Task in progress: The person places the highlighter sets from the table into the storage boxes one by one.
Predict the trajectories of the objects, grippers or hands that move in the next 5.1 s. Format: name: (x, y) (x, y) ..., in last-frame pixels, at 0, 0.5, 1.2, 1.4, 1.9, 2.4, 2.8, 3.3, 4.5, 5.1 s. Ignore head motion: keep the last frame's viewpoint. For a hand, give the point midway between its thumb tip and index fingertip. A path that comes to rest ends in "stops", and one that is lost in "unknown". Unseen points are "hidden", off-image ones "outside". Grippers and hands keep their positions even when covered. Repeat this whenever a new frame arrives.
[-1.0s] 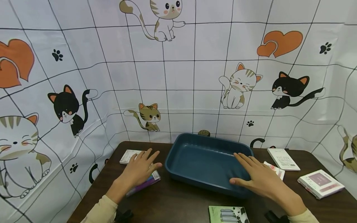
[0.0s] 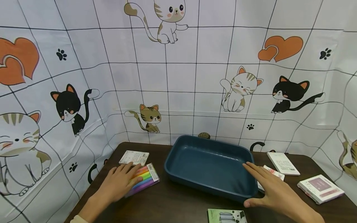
left hand: (140, 170) (126, 175) (121, 175) (120, 176) (119, 178) (120, 178) (120, 179) (121, 178) (126, 173) (132, 174)
right hand: (240, 181) (242, 183) (247, 178) (246, 177) (247, 178) (247, 179) stops

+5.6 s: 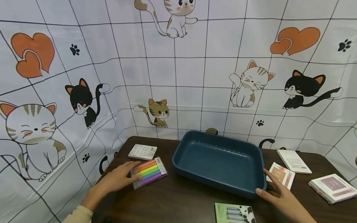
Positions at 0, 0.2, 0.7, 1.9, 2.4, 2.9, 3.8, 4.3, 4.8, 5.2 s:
left hand: (140, 169) (140, 170) (139, 170) (138, 173) (138, 172) (139, 171) (140, 172) (140, 170) (140, 165) (138, 161)

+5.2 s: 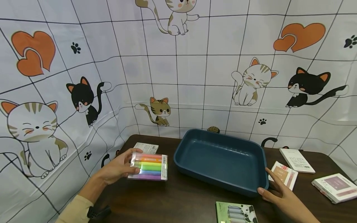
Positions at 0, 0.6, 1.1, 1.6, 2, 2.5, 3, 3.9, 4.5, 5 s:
clear pack of rainbow highlighters: (148, 167) (151, 162) (154, 158) (157, 155) (162, 154) (170, 151) (177, 150) (188, 152) (193, 153) (197, 153)
left hand: (139, 159) (142, 154) (144, 152) (148, 149) (153, 147) (161, 144) (168, 143) (179, 144) (184, 144) (189, 144)

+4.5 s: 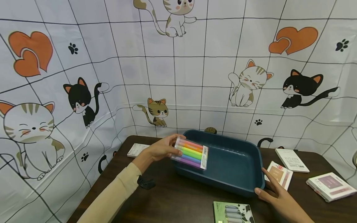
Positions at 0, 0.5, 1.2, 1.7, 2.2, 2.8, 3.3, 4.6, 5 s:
clear pack of rainbow highlighters: (190, 154) (194, 153) (203, 157) (204, 164) stops
left hand: (182, 145) (187, 145) (196, 147) (194, 144) (189, 143) (181, 141) (174, 140) (166, 141) (162, 142)

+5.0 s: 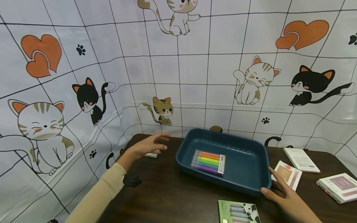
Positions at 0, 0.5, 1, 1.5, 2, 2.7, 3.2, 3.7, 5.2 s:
left hand: (167, 140) (162, 141) (159, 141) (153, 140) (146, 140) (141, 140) (139, 140) (138, 141) (140, 143)

